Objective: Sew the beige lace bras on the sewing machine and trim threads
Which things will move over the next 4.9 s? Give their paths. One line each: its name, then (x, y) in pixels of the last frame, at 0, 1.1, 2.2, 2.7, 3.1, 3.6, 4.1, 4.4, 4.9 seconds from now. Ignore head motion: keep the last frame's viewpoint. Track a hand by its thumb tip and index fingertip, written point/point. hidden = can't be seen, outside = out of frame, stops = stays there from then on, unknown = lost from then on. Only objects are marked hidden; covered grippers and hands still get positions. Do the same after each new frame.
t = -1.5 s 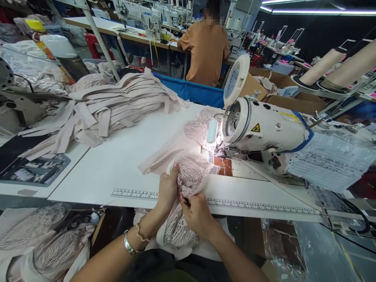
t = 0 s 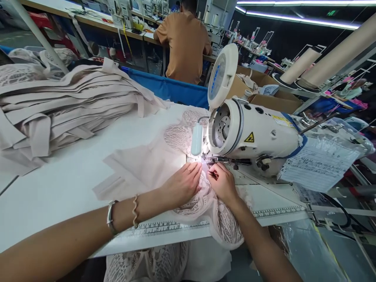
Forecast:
beige lace bra: (206, 197) (206, 201) (208, 199) (203, 192) (204, 194) (205, 192) (205, 187) stops
black thread snips: (213, 175) (204, 181) (210, 180) (204, 172) (214, 198) (213, 184) (213, 180) (213, 179) (220, 180)
left hand: (203, 184)/(203, 170) (203, 188)/(206, 172) (196, 186)/(203, 180) unknown
right hand: (210, 171)/(211, 176) (209, 175)/(203, 167) (214, 176)/(206, 170) (210, 169)/(203, 169) (214, 189)/(215, 196) (220, 184)/(205, 167) (218, 178)/(204, 167) (217, 174)/(204, 169) (215, 181)/(215, 172)

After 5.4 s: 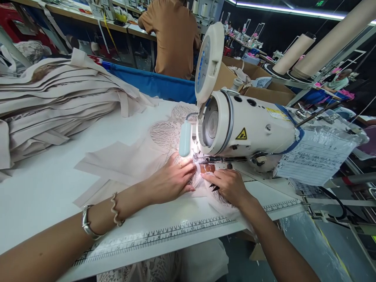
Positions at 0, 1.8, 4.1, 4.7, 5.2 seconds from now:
beige lace bra: (202, 186) (200, 174) stops
beige lace bra: (169, 128) (108, 95) hidden hidden hidden
black thread snips: (214, 187) (199, 202) outside outside outside
left hand: (197, 187)/(193, 177) (64, 56)/(102, 54) unknown
right hand: (220, 177)/(203, 175) (193, 194)/(189, 205) outside outside outside

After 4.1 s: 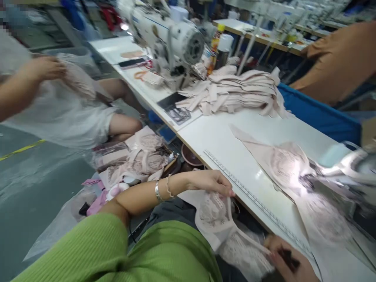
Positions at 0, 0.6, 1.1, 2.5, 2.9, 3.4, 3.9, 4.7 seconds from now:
beige lace bra: (229, 231) (239, 244) (235, 234) (254, 261) (254, 262) (255, 261) (254, 261) (261, 244)
black thread snips: (288, 259) (293, 246) (269, 258) (307, 263) (310, 268) (312, 269) (310, 270) (277, 268)
left hand: (241, 202)/(219, 201) (243, 193)/(221, 196) (268, 204)/(241, 203) (263, 226)/(232, 204) (261, 224)/(231, 207) (263, 224)/(233, 207) (266, 226)/(235, 206) (264, 242)/(269, 237)
right hand: (264, 241)/(272, 260) (283, 238)/(280, 255) (260, 260)/(255, 262) (299, 264)/(292, 269) (307, 275)/(299, 277) (306, 273)/(299, 277) (303, 274)/(300, 277) (262, 246)/(252, 239)

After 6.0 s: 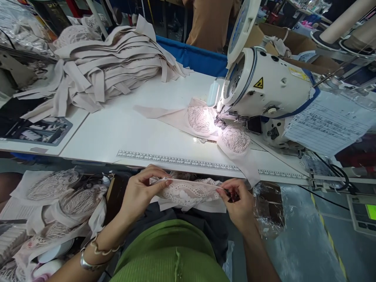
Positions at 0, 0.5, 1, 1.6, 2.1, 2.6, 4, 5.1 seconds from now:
beige lace bra: (191, 194) (192, 198) (199, 201) stops
black thread snips: (231, 193) (235, 198) (223, 196) (225, 194) (224, 192) (223, 191) (209, 187) (213, 187)
left hand: (170, 180)/(169, 181) (176, 186)/(176, 179) (195, 192)/(190, 202) (198, 196)/(187, 205) (198, 190)/(185, 196) (197, 190)/(188, 197) (205, 187)/(204, 191) (203, 188)/(199, 185)
right hand: (220, 187)/(224, 192) (218, 195)/(222, 202) (208, 196)/(212, 195) (210, 192)/(219, 198) (211, 189)/(215, 192) (210, 188)/(216, 194) (209, 186)/(209, 187) (205, 183)/(208, 190)

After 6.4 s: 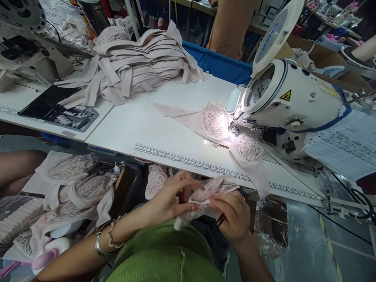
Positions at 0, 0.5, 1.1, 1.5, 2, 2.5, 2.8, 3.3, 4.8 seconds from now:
beige lace bra: (230, 137) (230, 137) (230, 137) (230, 137) (229, 137) (228, 139) (228, 138) (226, 135) (220, 136)
beige lace bra: (203, 199) (138, 219) (170, 232) (179, 188) (178, 185) stops
black thread snips: (221, 219) (242, 212) (228, 198) (222, 192) (250, 138) (242, 143) (238, 145) (236, 144) (233, 145)
left hand: (198, 203)/(197, 200) (145, 239)/(132, 245) (146, 207)/(139, 218) (172, 181)/(175, 181) (220, 141)/(221, 144) (219, 139)/(223, 141) (215, 134)/(222, 136) (217, 127)/(222, 133) (225, 136)/(229, 139)
right hand: (211, 201)/(206, 204) (226, 209)/(220, 211) (218, 211)/(218, 226) (223, 187)/(214, 187) (245, 136)/(245, 135) (245, 141)/(236, 136) (245, 144)/(229, 135) (239, 143)/(232, 140) (239, 142)/(228, 134)

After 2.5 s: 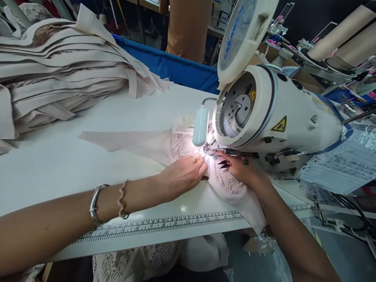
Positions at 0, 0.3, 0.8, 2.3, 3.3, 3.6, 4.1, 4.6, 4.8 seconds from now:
beige lace bra: (207, 164) (206, 164) (203, 162) (196, 167) (192, 165) (192, 163) (192, 159) (191, 156) (190, 154)
black thread snips: (224, 164) (220, 169) (218, 169) (214, 172) (219, 175) stops
left hand: (195, 170)/(200, 169) (189, 164)/(199, 163) (189, 153)/(198, 158) (202, 168)/(207, 168) (202, 162)/(199, 165) (199, 161)/(196, 169) (196, 160)/(202, 167) (196, 159)/(193, 167) (199, 163)/(197, 164)
right hand: (227, 160)/(215, 155) (227, 165)/(207, 158) (221, 166)/(212, 165) (221, 166)/(206, 158) (225, 165)/(206, 165) (221, 165)/(206, 167) (221, 166)/(204, 165) (221, 166)/(205, 167) (219, 166)/(206, 168)

